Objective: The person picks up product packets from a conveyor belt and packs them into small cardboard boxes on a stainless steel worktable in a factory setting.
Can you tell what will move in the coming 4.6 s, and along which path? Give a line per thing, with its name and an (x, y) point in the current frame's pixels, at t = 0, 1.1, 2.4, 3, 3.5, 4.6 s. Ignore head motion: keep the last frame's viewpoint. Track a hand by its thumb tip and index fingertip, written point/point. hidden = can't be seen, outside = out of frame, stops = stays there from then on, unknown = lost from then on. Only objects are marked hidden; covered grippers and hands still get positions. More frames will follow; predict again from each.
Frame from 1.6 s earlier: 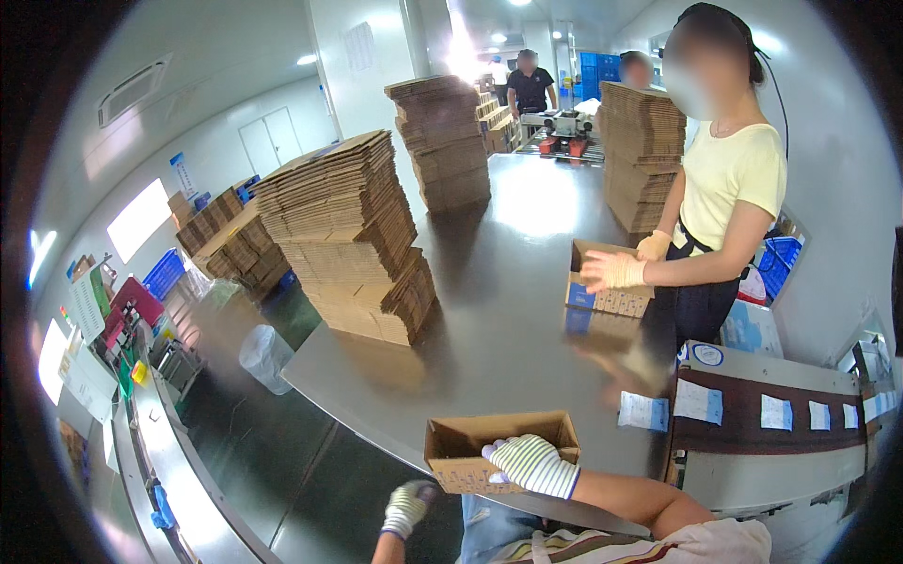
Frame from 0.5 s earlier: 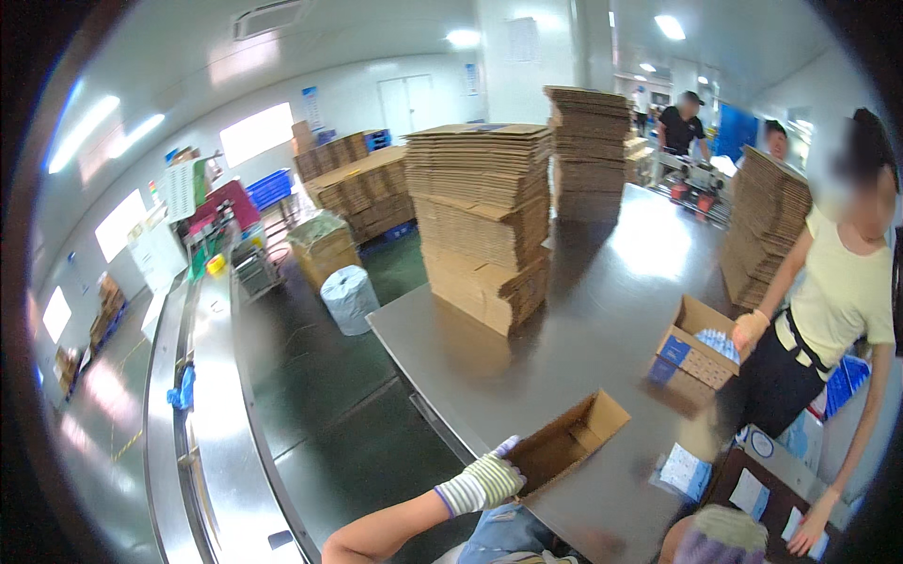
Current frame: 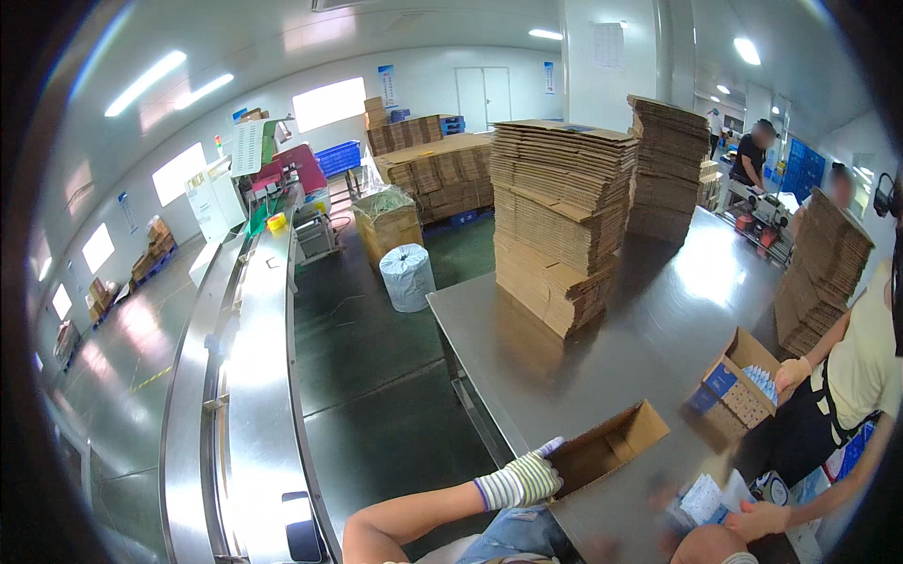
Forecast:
small cardboard box with blue label: (604, 450) (611, 438) (604, 424) (601, 424) (594, 420) (605, 407)
bunch of white and blue packets: hidden (718, 500) (718, 500) (718, 500) (677, 502) (598, 438)
left hand: (548, 486)/(546, 487) (554, 491)/(555, 478) (568, 478)/(578, 466) (573, 481)/(579, 469) (575, 480)/(577, 469) (596, 493)/(601, 482)
right hand: (659, 514)/(638, 505) (663, 527)/(683, 491) (631, 478)/(639, 465) (761, 550)/(763, 539) (667, 526)/(686, 506) (590, 472)/(604, 437)

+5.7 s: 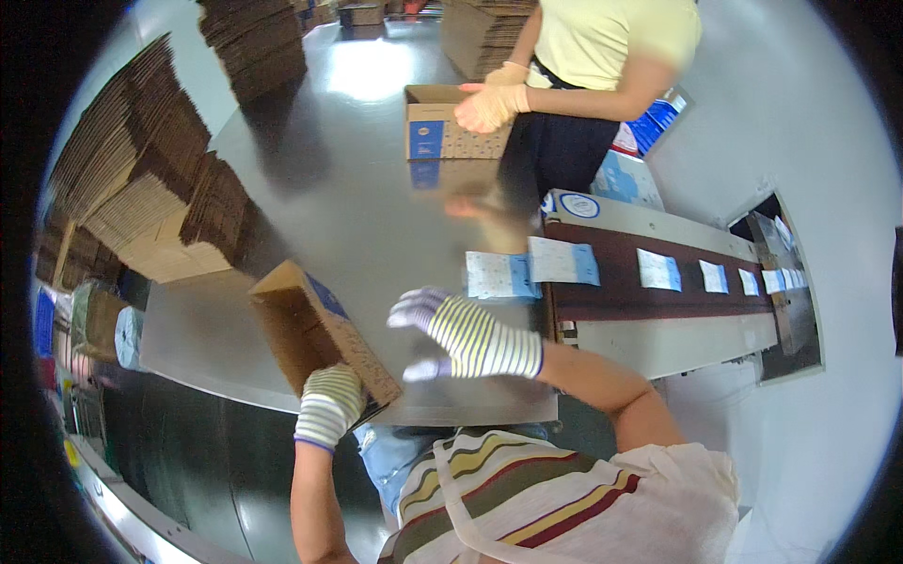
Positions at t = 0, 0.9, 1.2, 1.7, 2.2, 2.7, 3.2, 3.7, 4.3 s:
small cardboard box with blue label: (322, 336) (323, 341) (329, 343) (348, 349) (350, 320) (330, 328) (315, 333) (318, 350) (343, 340)
bunch of white and blue packets: (502, 275) (503, 270) (472, 347) (276, 321) (288, 341) hidden hidden hidden hidden
bunch of white and blue packets: hidden hidden hidden (500, 275) (500, 275) (500, 275) (500, 275) (500, 275) (460, 352)
left hand: (362, 389)/(347, 390) (365, 385)/(352, 383) (367, 386)/(354, 385) (372, 383)/(355, 371) (369, 370)/(366, 356) (321, 325)/(316, 321) (350, 352)/(336, 340) (345, 360)/(332, 342) (361, 355)/(343, 336)
right hand: (409, 378)/(395, 320) (513, 273)/(504, 259) (480, 354)/(465, 311) (283, 346)/(261, 298) (316, 357)/(296, 325) (362, 454)/(318, 401) (382, 430)/(362, 405) (512, 259)/(504, 234) (471, 364)/(467, 324)

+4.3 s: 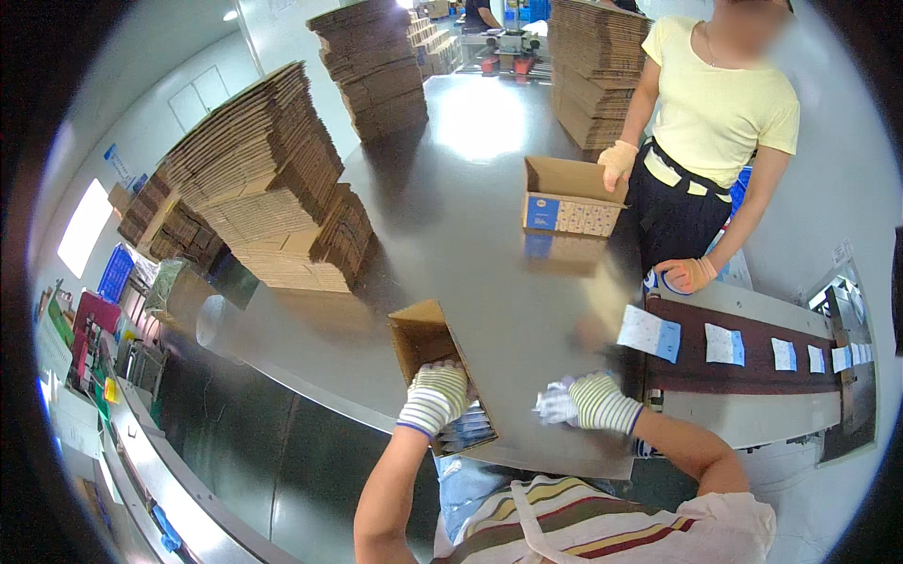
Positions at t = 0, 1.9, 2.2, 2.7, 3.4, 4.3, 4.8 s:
small cardboard box with blue label: (440, 375) (452, 376) (473, 187) (458, 95) (458, 95) (458, 95) hidden
tall stack of flattened cardboard boxes: (271, 186) (271, 186) (271, 186) (271, 186) (288, 224) (240, 269) (226, 266)
bunch of white and blue packets: (559, 403) (443, 353) hidden hidden hidden hidden hidden
left hand: (471, 391)/(456, 371) (400, 403)/(403, 397) (412, 418)/(411, 408) (358, 364)/(342, 346) (283, 290)/(260, 282) (255, 352)/(252, 351) (224, 357)/(210, 348)
right hand: (565, 416)/(568, 381) (462, 444)/(465, 433) (441, 254)/(445, 214) (416, 323)/(419, 295) (389, 241)/(389, 219) (360, 355)/(361, 326) (353, 396)/(353, 364)

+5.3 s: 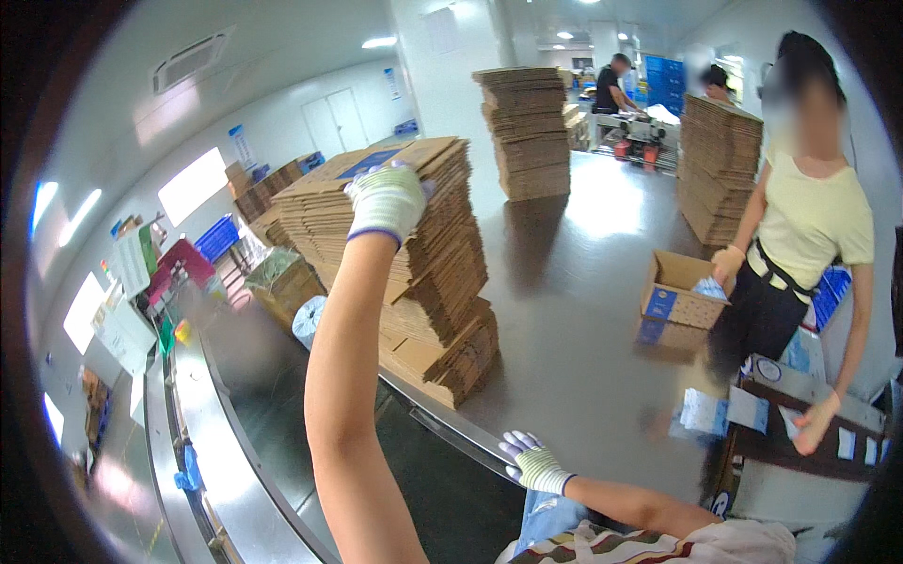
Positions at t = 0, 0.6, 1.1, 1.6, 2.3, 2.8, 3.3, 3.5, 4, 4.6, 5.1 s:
small cardboard box with blue label: (370, 162) (537, 135) (598, 425) (569, 428) (573, 444) (577, 391) (579, 446) (607, 433) (583, 434) (576, 436) (574, 420)
left hand: (423, 180)/(400, 171) (425, 350)/(381, 327) (526, 429)/(520, 416) (509, 409)/(502, 397) (594, 459)/(588, 433) (585, 448)/(571, 416) (557, 516)/(563, 506) (635, 456)/(631, 406) (701, 447)/(705, 391) (590, 553)/(635, 491) (526, 476)/(528, 460)
right hand: (509, 467)/(504, 442) (566, 430)/(570, 404) (675, 370)/(678, 362) (609, 415)/(634, 358) (612, 419)/(609, 410) (616, 421)/(630, 371) (564, 474)/(565, 464) (569, 467)/(572, 456) (564, 469)/(565, 451) (566, 471)/(569, 451) (565, 459)/(578, 438)

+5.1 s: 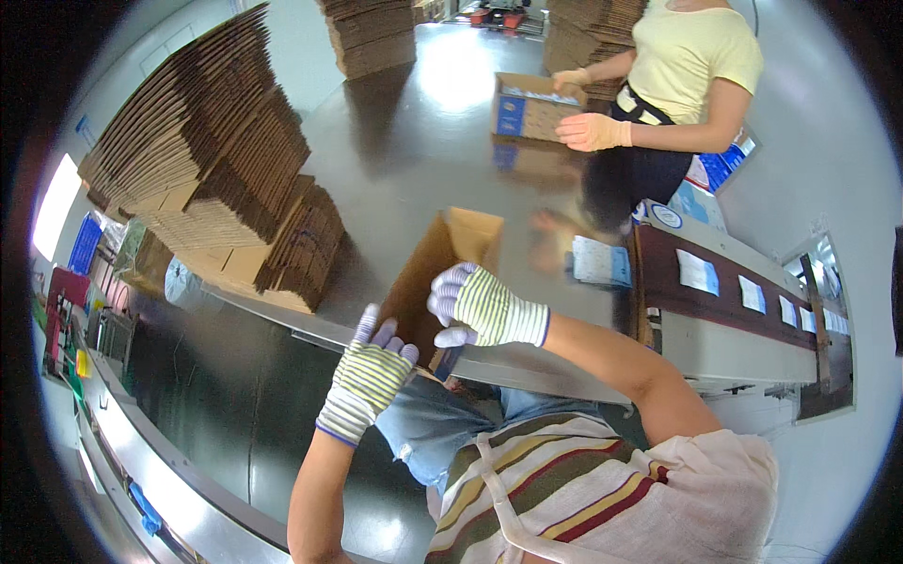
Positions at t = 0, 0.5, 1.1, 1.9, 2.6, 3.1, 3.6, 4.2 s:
small cardboard box with blue label: (437, 292) (412, 276) (415, 274) (413, 275) (429, 267) (420, 289) (430, 279) (430, 274)
bunch of white and blue packets: (601, 262) (601, 262) (593, 264) (548, 291) (453, 312) (445, 347) hidden hidden
left hand: (405, 374)/(401, 355) (443, 340)/(435, 295) (441, 345)/(446, 294) (462, 343)/(462, 297) (447, 261)/(444, 246) (458, 317)/(446, 315) (472, 324)/(454, 316) (474, 321)/(456, 312)
right hand: (440, 343)/(449, 314) (581, 285)/(580, 269) (613, 249)/(598, 230) (549, 305)/(541, 266) (468, 328)/(449, 279) (478, 358)/(452, 283) (568, 276)/(562, 239) (614, 262)/(604, 246)

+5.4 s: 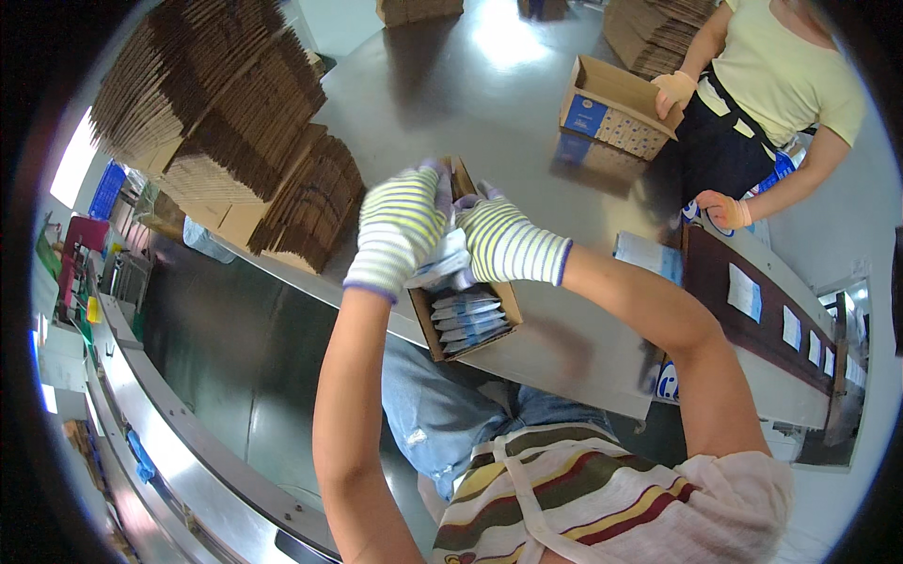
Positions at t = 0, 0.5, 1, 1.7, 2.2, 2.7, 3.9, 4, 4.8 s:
small cardboard box with blue label: (459, 268) (425, 269) (461, 274) (449, 269) (441, 265) (444, 271) outside stops
bunch of white and blue packets: (468, 319) (447, 338) (478, 339) (479, 343) (481, 337) (483, 335) hidden hidden hidden
bunch of white and blue packets: (444, 254) (441, 300) (475, 315) (470, 313) (474, 305) (474, 307) hidden hidden hidden
bunch of white and blue packets: (648, 258) (648, 258) (648, 258) (643, 262) (543, 184) (402, 226) hidden hidden hidden
left hand: (434, 194)/(428, 193) (455, 266)/(441, 269) (475, 292)/(453, 267) (473, 291)/(459, 264) (479, 296)/(458, 265) (479, 293)/(461, 269) (167, 20)/(153, 18) unknown
right hand: (456, 286)/(446, 225) (485, 352)/(466, 332) (694, 256)/(693, 238) (643, 284)/(641, 253) (524, 235)/(512, 184) (436, 251)/(430, 187) (467, 275)/(461, 232) (492, 293)/(484, 252) (506, 356)/(496, 320)

